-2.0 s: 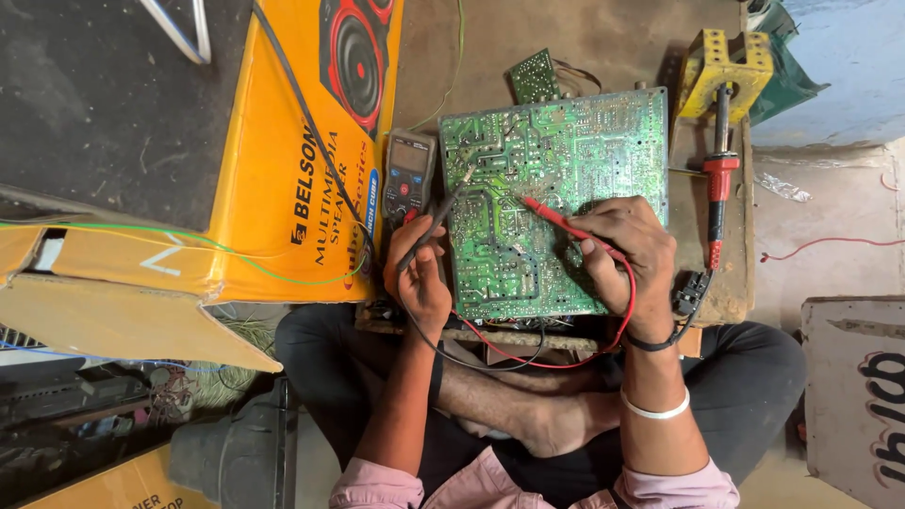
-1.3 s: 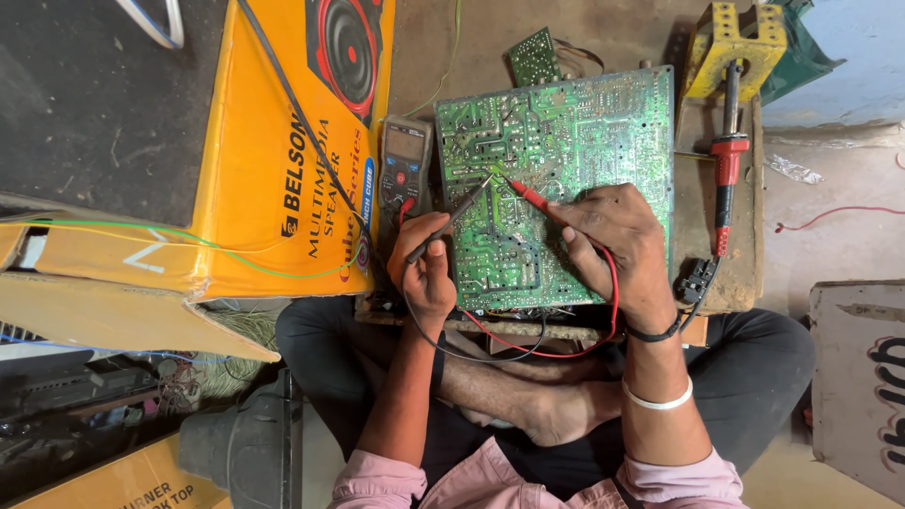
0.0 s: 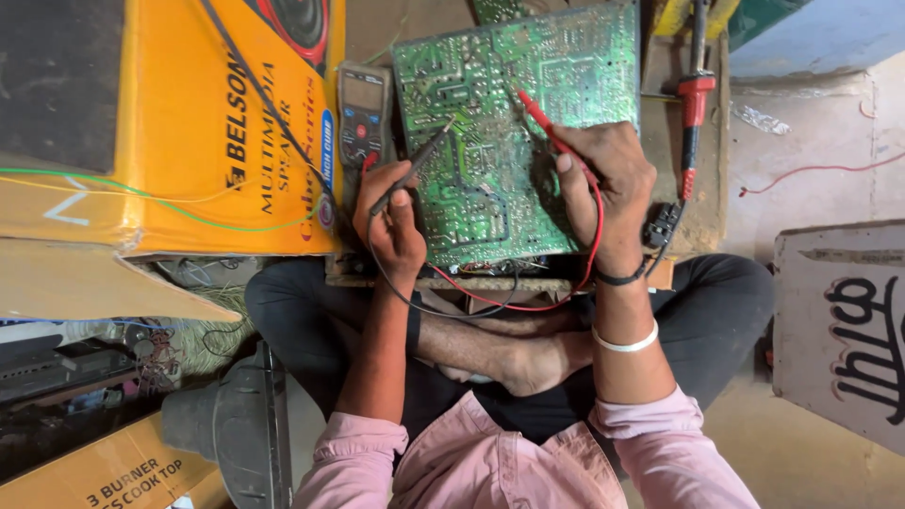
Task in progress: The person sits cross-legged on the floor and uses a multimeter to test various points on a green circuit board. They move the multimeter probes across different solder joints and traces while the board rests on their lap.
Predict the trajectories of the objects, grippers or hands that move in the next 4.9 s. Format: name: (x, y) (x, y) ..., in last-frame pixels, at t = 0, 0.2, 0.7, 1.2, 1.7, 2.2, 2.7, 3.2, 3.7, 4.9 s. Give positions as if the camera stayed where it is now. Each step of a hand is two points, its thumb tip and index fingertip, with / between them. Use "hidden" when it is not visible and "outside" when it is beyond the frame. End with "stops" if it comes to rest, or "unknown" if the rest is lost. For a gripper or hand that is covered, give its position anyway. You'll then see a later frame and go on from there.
red multimeter probe: (546, 126) (551, 134) (524, 138) (526, 143) (521, 157) (515, 159) (514, 156) (513, 161) (510, 156) (611, 199)
right hand: (558, 152)/(556, 130) (556, 155)/(556, 131) (536, 164)/(536, 140) (538, 168)/(538, 143) (535, 175)/(532, 156) (528, 183)/(525, 158) (530, 180)/(524, 158) (531, 178)/(526, 160) (524, 181)/(520, 159) (584, 183)/(589, 166)

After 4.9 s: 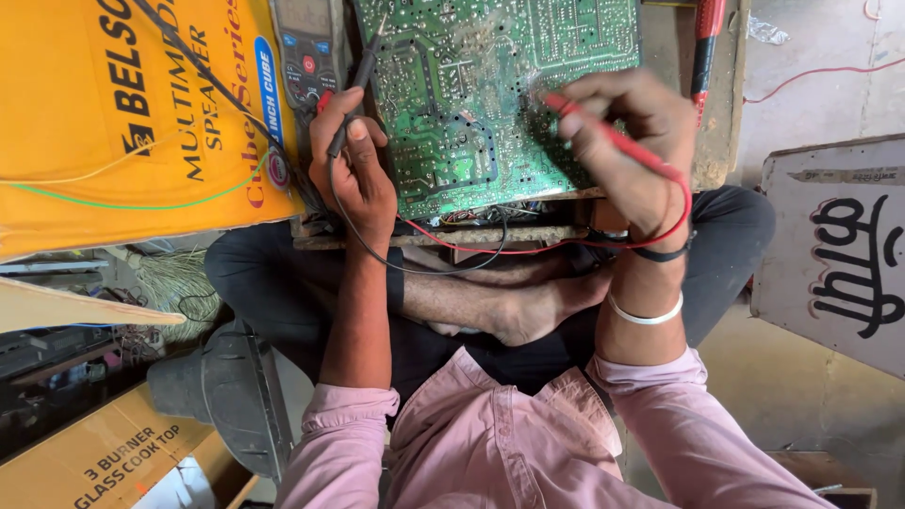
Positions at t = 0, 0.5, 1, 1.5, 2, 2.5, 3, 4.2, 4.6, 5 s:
red multimeter probe: (605, 133) (575, 197) (574, 205) (587, 204) (583, 204) (585, 205) (583, 205) (602, 204) stops
black multimeter probe: (358, 85) (364, 72) (367, 88) (372, 86) (376, 90) (377, 90) (378, 87) (374, 84) stops
left hand: (353, 128)/(356, 96) (368, 128)/(367, 94) (374, 131)/(372, 98) (384, 126)/(382, 99) (384, 121)/(390, 103) (395, 120)/(394, 103) (403, 121)/(396, 102) (395, 120)/(397, 104) (393, 118)/(401, 105) (396, 122)/(394, 103)
right hand: (572, 114)/(578, 92) (541, 173)/(551, 165) (544, 181)/(551, 174) (557, 175)/(563, 168) (550, 177)/(560, 170) (553, 179)/(560, 171) (552, 178)/(560, 172) (572, 169)/(574, 163) stops

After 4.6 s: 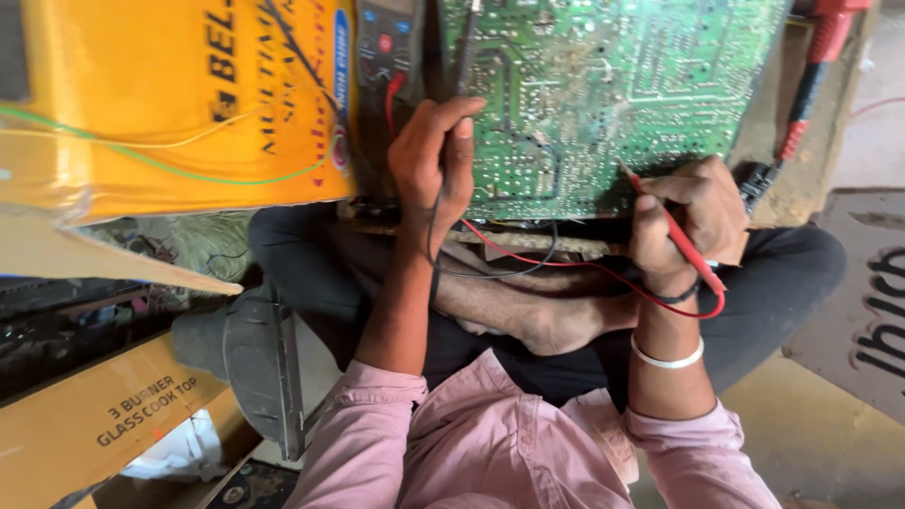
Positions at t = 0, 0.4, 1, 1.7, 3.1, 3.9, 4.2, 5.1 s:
black multimeter probe: (462, 73) (457, 70) (460, 66) (420, 57) (428, 71) (453, 70) (462, 41) outside
left hand: (465, 114)/(475, 100) (467, 118)/(469, 98) (466, 117)/(463, 90) (434, 117)/(419, 81) (415, 107)/(412, 61) (449, 90)/(443, 59) (473, 44)/(465, 18) outside

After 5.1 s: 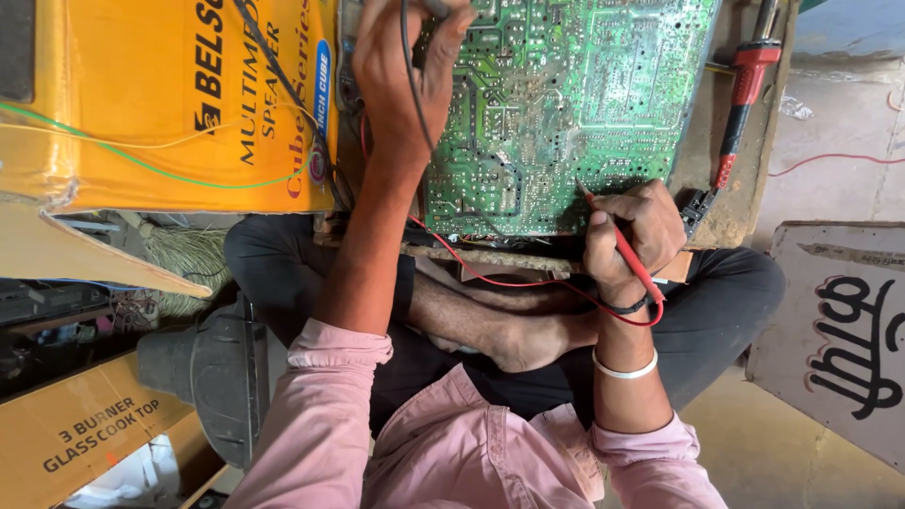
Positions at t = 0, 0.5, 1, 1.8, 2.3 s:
black multimeter probe: (436, 9) (442, 37) (433, 92) (437, 102) (441, 104)
left hand: (469, 21)/(449, 6) (460, 54)/(468, 27) (459, 86)/(456, 49) (459, 91)/(461, 52) (463, 90)/(462, 52)

